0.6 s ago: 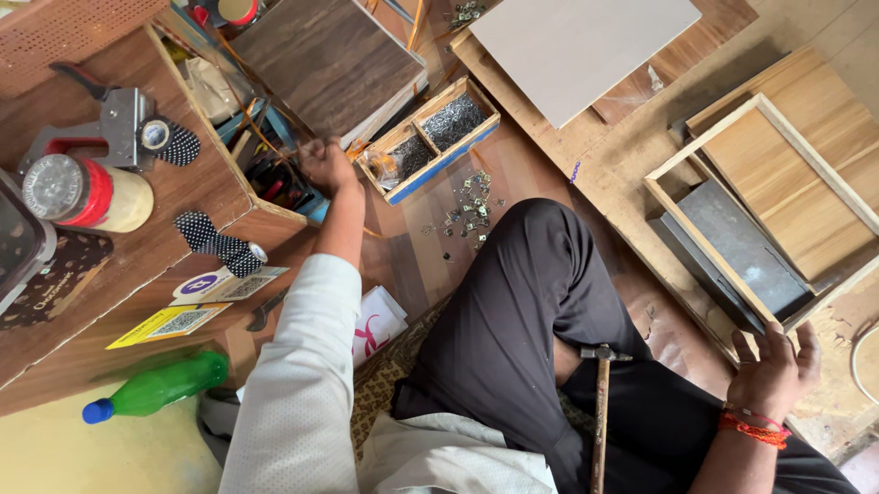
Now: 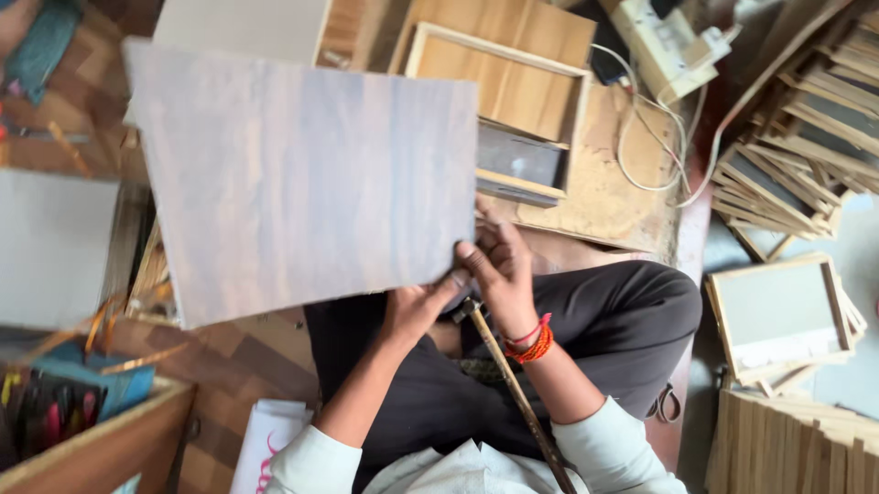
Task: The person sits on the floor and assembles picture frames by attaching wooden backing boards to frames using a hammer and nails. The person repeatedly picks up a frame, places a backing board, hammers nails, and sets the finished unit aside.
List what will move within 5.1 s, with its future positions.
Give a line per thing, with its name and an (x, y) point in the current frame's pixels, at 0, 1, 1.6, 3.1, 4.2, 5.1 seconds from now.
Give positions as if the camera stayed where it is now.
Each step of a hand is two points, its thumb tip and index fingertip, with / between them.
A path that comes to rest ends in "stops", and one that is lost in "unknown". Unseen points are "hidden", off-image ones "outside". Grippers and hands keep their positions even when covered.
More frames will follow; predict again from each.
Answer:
dark wood-grain backing board: (309, 178) (507, 95) (501, 91) (508, 96) stops
wooden-handled hammer: (514, 387) (514, 387) (514, 387) (510, 364) (570, 229) (567, 228)
left hand: (449, 270)/(433, 242) (384, 158)/(379, 136) (362, 163)/(358, 140) (511, 169)/(518, 166) (529, 185)/(526, 181) (514, 178)/(550, 143)
right hand: (465, 243)/(479, 200) (546, 194)/(547, 181) (551, 192)/(546, 178) (508, 396)/(517, 334) (563, 290)/(579, 256) (565, 293)/(582, 256)

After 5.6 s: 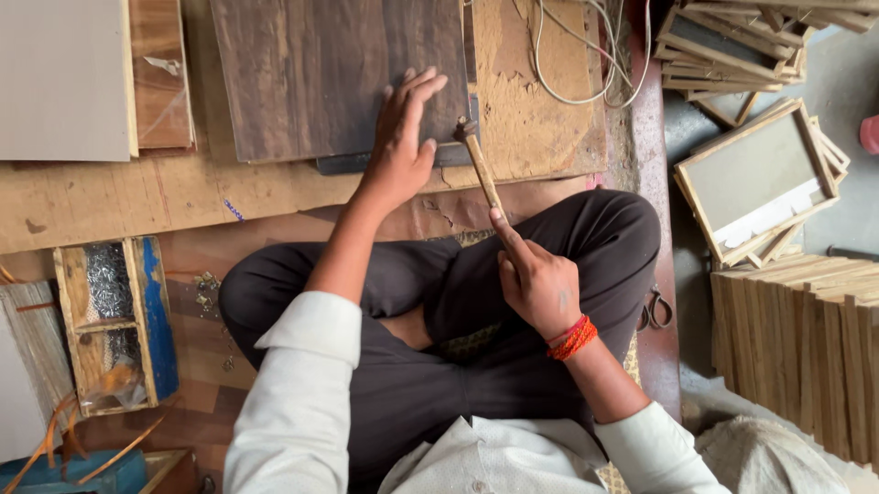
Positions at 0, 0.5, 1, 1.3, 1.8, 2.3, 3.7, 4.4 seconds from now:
wooden-handled hammer: (489, 189) (482, 178) (412, 186) (414, 187) (413, 186) (419, 189) (394, 185) (415, 177)
left hand: (424, 138)/(436, 82) (285, 162)/(280, 149) (254, 184)/(240, 160) (127, 284)/(121, 272) (131, 283)/(126, 281) (190, 205)/(184, 193) (312, 145)/(311, 125) (311, 144)/(311, 117)
right hand: (505, 256)/(497, 208) (486, 249)/(488, 202) (437, 249)/(428, 207) (437, 248)/(426, 204) (433, 251)/(423, 204) (445, 259)/(432, 208) (435, 245)/(417, 208) (448, 246)/(429, 203)

